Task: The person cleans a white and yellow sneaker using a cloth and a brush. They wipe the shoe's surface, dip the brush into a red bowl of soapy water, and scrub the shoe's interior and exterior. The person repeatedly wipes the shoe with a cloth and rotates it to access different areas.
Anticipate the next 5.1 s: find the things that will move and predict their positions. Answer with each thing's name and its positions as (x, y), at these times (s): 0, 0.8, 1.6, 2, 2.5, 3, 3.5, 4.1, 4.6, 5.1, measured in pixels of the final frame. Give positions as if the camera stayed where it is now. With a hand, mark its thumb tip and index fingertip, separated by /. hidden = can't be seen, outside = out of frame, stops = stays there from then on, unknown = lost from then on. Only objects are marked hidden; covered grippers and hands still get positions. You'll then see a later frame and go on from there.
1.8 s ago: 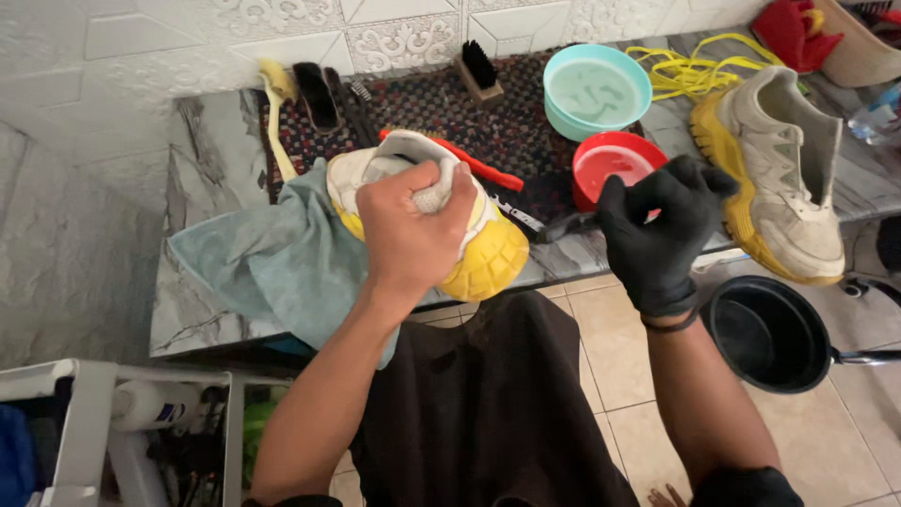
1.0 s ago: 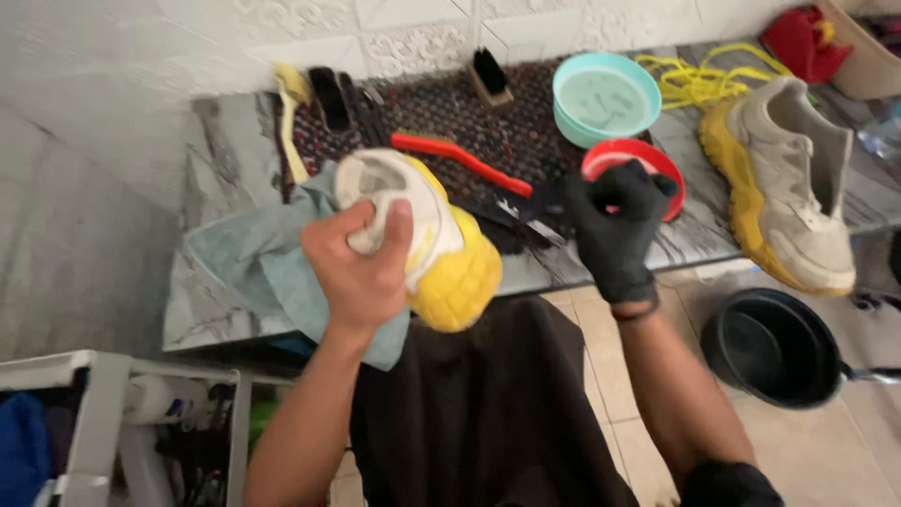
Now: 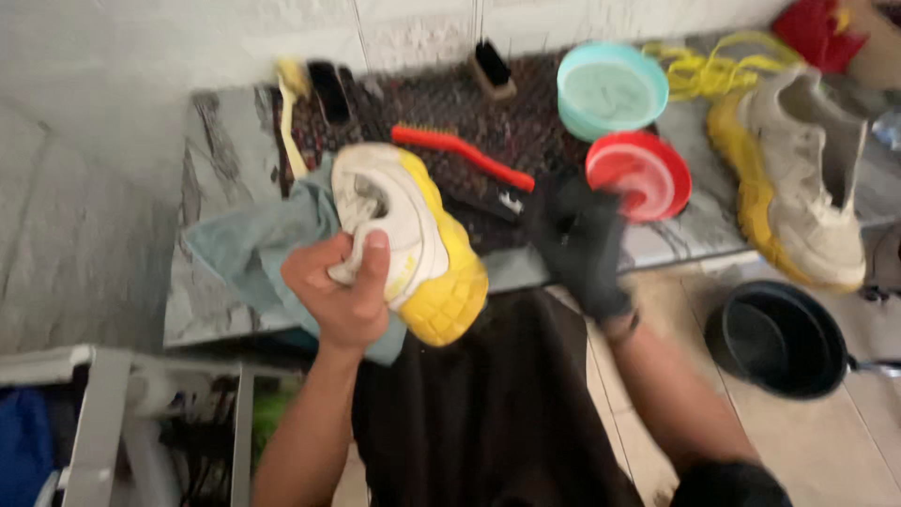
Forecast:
white and yellow sneaker: (408, 242) (400, 248) (398, 255) (402, 255) (400, 261) (390, 265) (385, 262) (347, 262) (329, 253) (316, 269)
black long-handled brush: (542, 225) (661, 185) (505, 289) (522, 243) (529, 253) (503, 280) (492, 288) (445, 232) (431, 230) (638, 187)
left hand: (373, 246)/(351, 299) (363, 260)/(323, 314) (358, 291)/(347, 333) (360, 295)/(347, 338) (358, 309)/(356, 336) (324, 302)/(327, 331) (321, 315)/(325, 346) (291, 312)/(264, 325) (241, 315)/(254, 312) (243, 337)/(245, 334)
right hand: (531, 222)/(553, 248) (667, 211)/(660, 188) (495, 247)/(515, 275) (507, 228)/(526, 247) (511, 230)/(533, 252) (501, 242)/(516, 273) (476, 253)/(501, 289) (442, 230)/(457, 261) (434, 225)/(448, 254) (645, 213)/(629, 194)

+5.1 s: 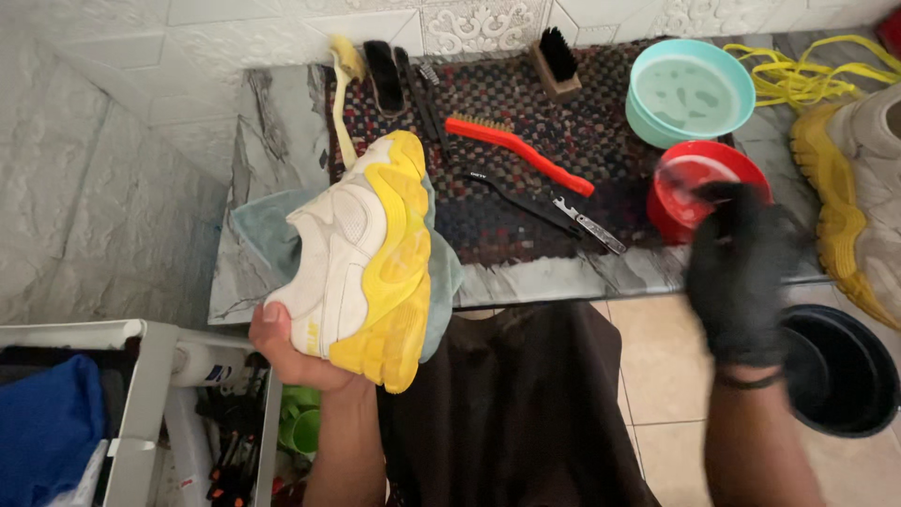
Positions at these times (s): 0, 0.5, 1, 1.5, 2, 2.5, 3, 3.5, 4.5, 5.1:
white and yellow sneaker: (360, 262) (370, 254) (398, 199) (402, 196) (398, 225) (384, 201) (442, 232) (507, 226) (495, 228) (496, 223)
black long-handled brush: (711, 200) (705, 202) (556, 170) (539, 159) (521, 175) (545, 163) (723, 114) (747, 188) (603, 316) (642, 303)
left hand: (285, 327)/(288, 322) (321, 278)/(304, 284) (345, 138)/(345, 181) (352, 142)/(352, 166) (352, 162)/(339, 186) (320, 154)/(311, 193) (409, 187)/(390, 221) (546, 210)/(481, 255) (569, 256)/(525, 301) (601, 271)/(553, 302)
right hand: (715, 229)/(700, 206) (724, 220)/(716, 214) (531, 152)/(566, 176) (518, 132)/(540, 150) (519, 109)/(534, 122) (551, 108)/(558, 114) (736, 138)/(724, 121) (755, 211)/(744, 192) (625, 280)/(644, 302) (650, 281)/(667, 316)

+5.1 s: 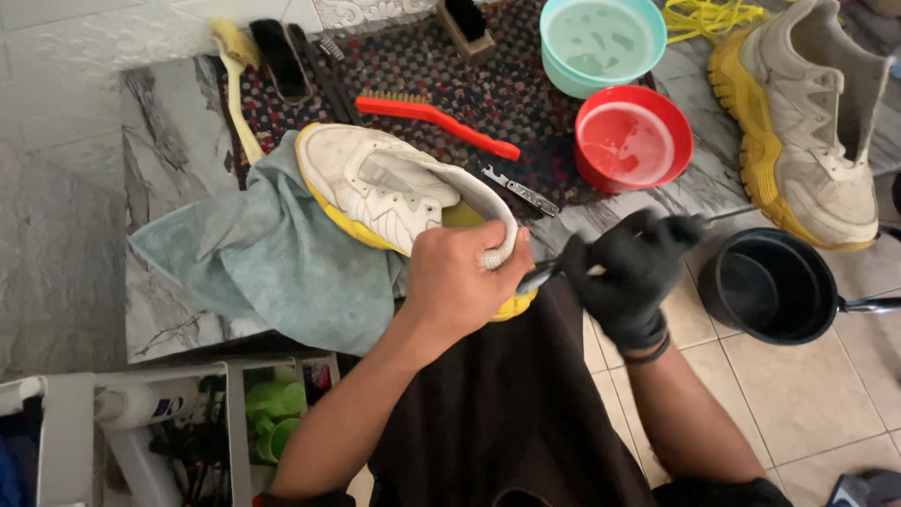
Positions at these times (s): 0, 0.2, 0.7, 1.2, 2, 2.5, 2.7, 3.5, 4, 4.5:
white and yellow sneaker: (408, 206) (406, 202) (413, 205) (408, 205) (407, 203) (407, 204) (404, 203) (404, 204) (412, 200) (382, 231)
black long-handled brush: (577, 263) (566, 273) (588, 261) (557, 286) (576, 284) (587, 256) (556, 287) (621, 225) (670, 167) (680, 151)
left hand: (524, 240)/(481, 279) (529, 246)/(487, 282) (538, 248)/(495, 279) (537, 251)/(496, 279) (539, 251)/(497, 276) (538, 251)/(498, 275) (540, 254)/(496, 276) (548, 260)/(497, 280) (525, 274)/(478, 249) (445, 125)/(357, 91)
right hand: (582, 239)/(602, 273) (566, 261)/(582, 289) (594, 253)/(601, 274) (597, 239)/(606, 266) (601, 244)/(609, 269) (597, 241)/(602, 271) (572, 262)/(583, 300) (634, 211)/(639, 236) (680, 194)/(666, 176) (696, 175)/(680, 154)

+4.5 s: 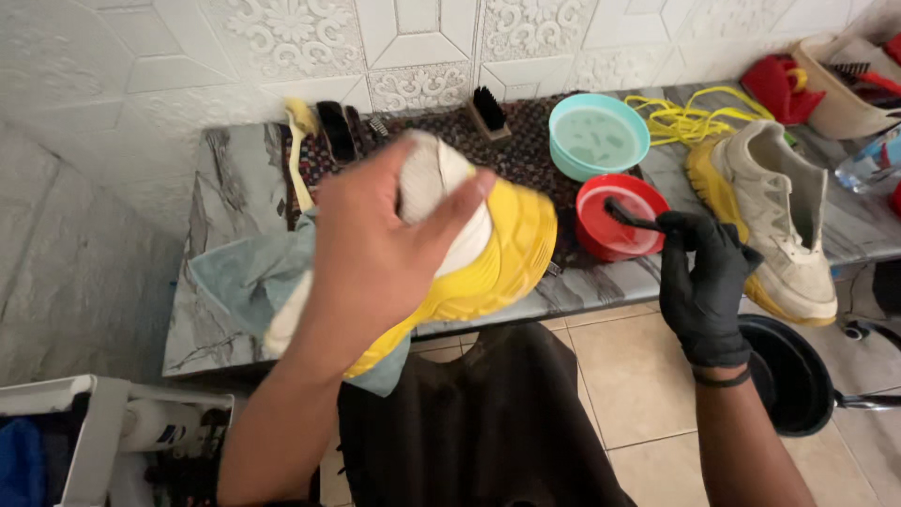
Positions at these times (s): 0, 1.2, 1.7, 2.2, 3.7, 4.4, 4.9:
white and yellow sneaker: (429, 261) (431, 284) stops
black long-handled brush: (662, 228) (569, 251) (575, 234) (586, 233) (558, 284) (589, 235) (592, 241)
left hand: (486, 188)/(422, 162) (519, 236)/(467, 254) (520, 234)/(469, 252) (517, 234)/(464, 252) (509, 226)/(465, 245) (506, 225)/(455, 245) (504, 231)/(452, 249)
right hand: (675, 248)/(661, 230) (584, 214)/(599, 236) (585, 202)/(608, 239) (600, 206)/(621, 229) (570, 252)/(602, 257) (604, 218)/(626, 237) (608, 222)/(620, 248)

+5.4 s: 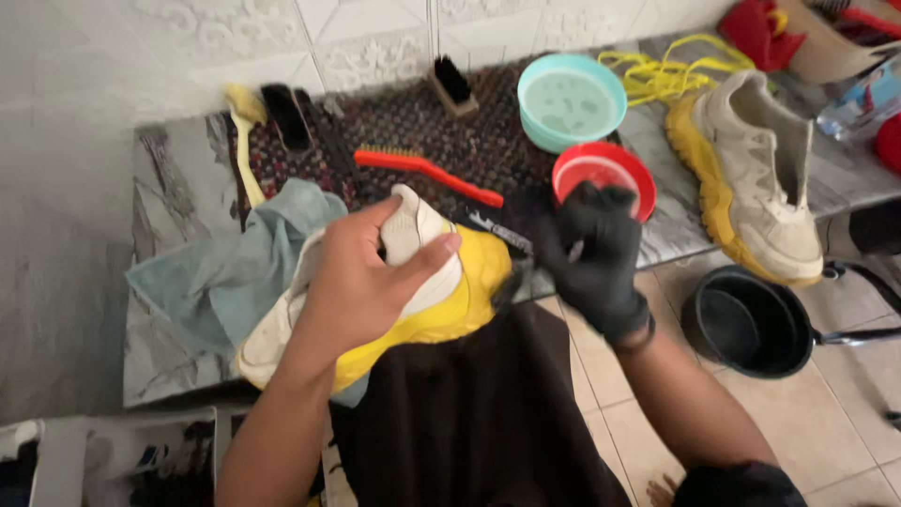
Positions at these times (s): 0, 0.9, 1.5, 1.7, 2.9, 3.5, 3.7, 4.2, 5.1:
white and yellow sneaker: (383, 293) (375, 305) (377, 311) (334, 278) (296, 281) (299, 283) (300, 288) (308, 289) (292, 296)
black long-handled brush: (535, 261) (614, 189) (645, 208) (644, 209) (629, 222) stops
slim black brush: hidden (441, 229) (441, 229) (441, 229) (579, 150) (638, 151) (642, 206) (560, 305) (448, 298)
left hand: (457, 248)/(427, 260) (445, 283)/(395, 304) (447, 294)/(376, 316) (472, 316)/(394, 332) (440, 327)/(396, 318) (434, 314)/(399, 322) (432, 305)/(407, 305) (407, 292)/(364, 313) (412, 293)/(371, 322)
right hand: (550, 218)/(580, 258) (622, 185)/(635, 207) (656, 228)/(644, 216) (655, 230)/(644, 214) (574, 174)/(567, 153) (635, 162)/(622, 157) (629, 224)/(612, 214) (576, 317)/(565, 302) (443, 261)/(468, 283)

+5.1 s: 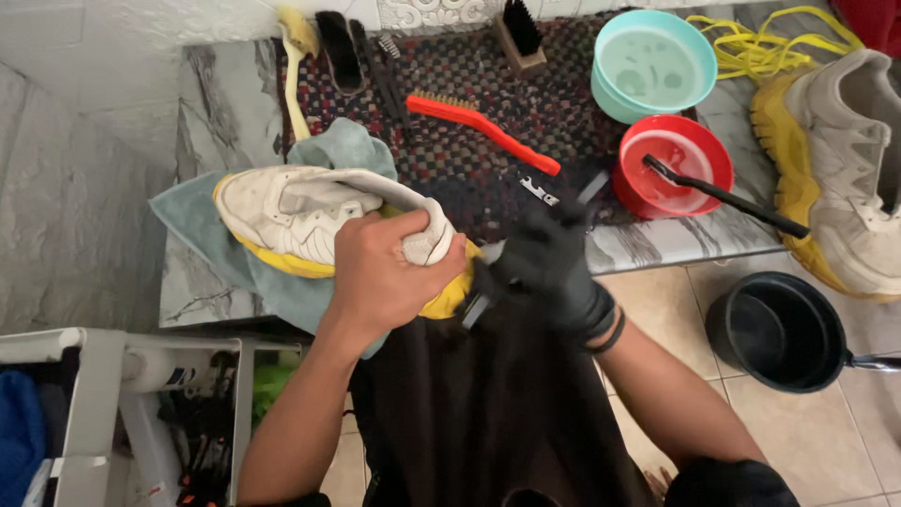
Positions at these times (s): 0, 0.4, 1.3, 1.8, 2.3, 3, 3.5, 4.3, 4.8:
white and yellow sneaker: (338, 232) (343, 241) (422, 249) (429, 246) (441, 245) (431, 249) (424, 249) (418, 257) (415, 260)
slim black brush: (532, 251) (573, 215) (621, 271) (621, 234) (599, 300) (603, 294) (591, 299) (601, 286) (563, 308)
left hand: (461, 246)/(416, 270) (432, 252)/(386, 284) (461, 275)/(411, 306) (482, 291)/(421, 320) (500, 300)/(444, 336) (481, 312)/(422, 346) (483, 315)/(430, 350) (442, 320)/(401, 353) (448, 321)/(399, 354)
right hand: (496, 216)/(521, 242) (519, 205)/(546, 233) (583, 206)/(596, 231) (547, 228)/(580, 262) (550, 279)/(585, 326) (578, 307)/(578, 305) (568, 314)/(571, 317) (552, 272)/(560, 283) (527, 272)/(548, 286)

